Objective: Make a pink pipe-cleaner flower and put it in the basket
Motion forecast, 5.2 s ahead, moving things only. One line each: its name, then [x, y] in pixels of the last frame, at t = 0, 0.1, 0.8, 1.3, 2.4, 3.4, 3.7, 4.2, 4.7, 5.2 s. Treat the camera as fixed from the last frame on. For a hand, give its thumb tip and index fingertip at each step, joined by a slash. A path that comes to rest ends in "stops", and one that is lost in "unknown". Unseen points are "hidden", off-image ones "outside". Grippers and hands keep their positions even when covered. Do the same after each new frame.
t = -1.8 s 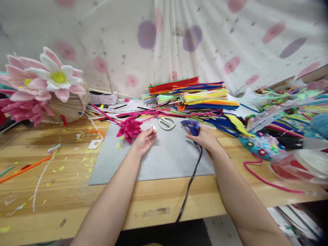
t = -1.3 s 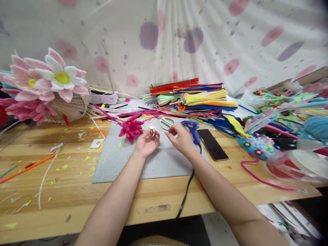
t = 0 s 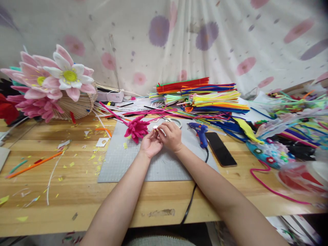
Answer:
pink pipe-cleaner flower: [136, 128] [136, 128] [137, 129] [136, 130] [134, 130] [131, 129] [129, 131] [127, 130] [127, 126] [128, 129]
small flower stamen bundle: [156, 130] [156, 130] [148, 129] [139, 129] hidden [131, 127] [129, 128] [127, 128] hidden hidden
left hand: [155, 130]/[156, 129] [155, 130]/[156, 128] [133, 130]/[126, 123] unknown
right hand: [159, 129]/[157, 129] [159, 130]/[157, 129] [150, 130]/[152, 129] [142, 129]/[143, 128] [139, 127]/[139, 127] [134, 129]/[138, 118] [129, 130]/[136, 120] [128, 129]/[135, 119] [130, 124]/[135, 116] [131, 126]/[136, 118]

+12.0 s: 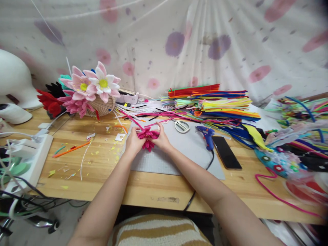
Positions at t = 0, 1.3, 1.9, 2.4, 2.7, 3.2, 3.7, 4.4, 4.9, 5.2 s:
pink pipe-cleaner flower: [148, 136] [149, 135] [144, 126] [151, 119] [156, 119] [164, 120] [164, 121] [161, 128] [159, 129] [149, 116]
small flower stamen bundle: hidden hidden hidden [152, 118] [157, 119] [165, 120] [165, 121] [162, 126] [159, 130] hidden
left hand: [146, 137]/[141, 130] [150, 136]/[139, 130] [146, 128]/[140, 121] [150, 121]/[146, 114] [149, 121]/[148, 115] [164, 129]/[164, 120] [163, 130]/[164, 121] [163, 128]/[151, 111] [159, 128]/[147, 113] [140, 116]/[129, 110]
right hand: [147, 138]/[155, 122] [152, 135]/[150, 115] [148, 125]/[150, 107] [149, 119]/[147, 118] unknown

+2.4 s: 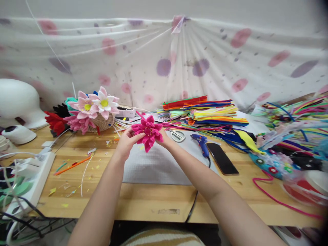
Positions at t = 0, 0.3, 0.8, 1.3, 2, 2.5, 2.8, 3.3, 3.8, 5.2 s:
pink pipe-cleaner flower: [148, 131] [152, 131] [160, 131] [160, 132] [157, 139] [155, 140] [146, 129] [145, 130] [144, 132] [147, 134]
small flower stamen bundle: [148, 131] [153, 131] [160, 131] [160, 132] [158, 137] [156, 141] hidden hidden hidden hidden
left hand: [146, 134]/[143, 128] [145, 133]/[144, 129] [159, 139]/[158, 131] [158, 140]/[158, 133] [158, 139]/[147, 124] [155, 139]/[144, 126] [137, 130]/[128, 125] [143, 140]/[139, 128] [139, 143]/[137, 126] [127, 130]/[128, 133]

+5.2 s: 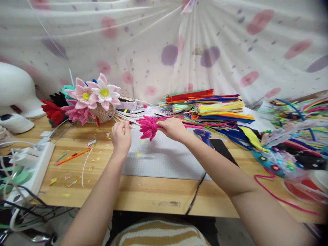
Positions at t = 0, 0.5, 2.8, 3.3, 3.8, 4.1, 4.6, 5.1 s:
pink pipe-cleaner flower: [149, 127] [149, 128] [162, 127] [167, 126] [165, 125] stops
left hand: [128, 123]/[129, 126] [138, 124]/[132, 119] [152, 143]/[161, 127] [150, 141]/[161, 127] [153, 139]/[162, 118] [153, 132]/[159, 118] [159, 125]/[162, 115] [158, 126]/[162, 111]

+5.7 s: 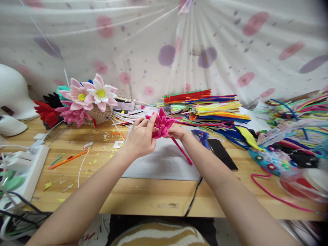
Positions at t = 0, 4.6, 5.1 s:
pink pipe-cleaner flower: [161, 125] [152, 134] [152, 124]
small flower stamen bundle: hidden [152, 134] [152, 122]
left hand: [151, 137]/[160, 111] [140, 140]/[140, 144] [149, 140]/[146, 129]

